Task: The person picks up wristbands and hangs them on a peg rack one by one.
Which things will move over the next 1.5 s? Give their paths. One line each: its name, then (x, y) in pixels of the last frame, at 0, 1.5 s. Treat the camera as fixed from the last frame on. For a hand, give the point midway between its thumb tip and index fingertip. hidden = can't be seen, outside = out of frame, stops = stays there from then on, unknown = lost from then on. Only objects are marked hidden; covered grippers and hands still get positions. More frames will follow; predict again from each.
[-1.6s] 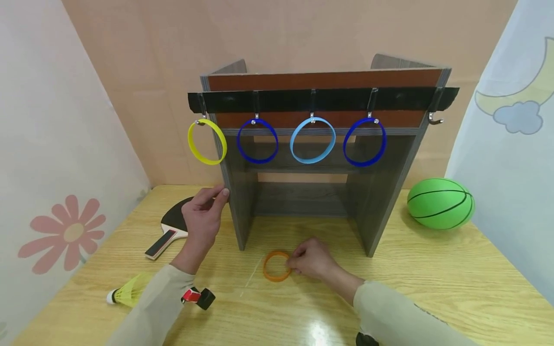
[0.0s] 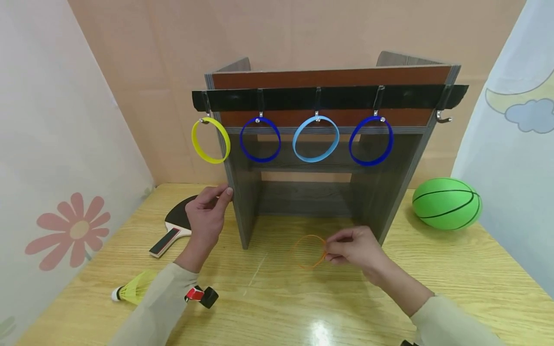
orange wristband: (311, 251) (447, 134)
right hand: (330, 251) (485, 135)

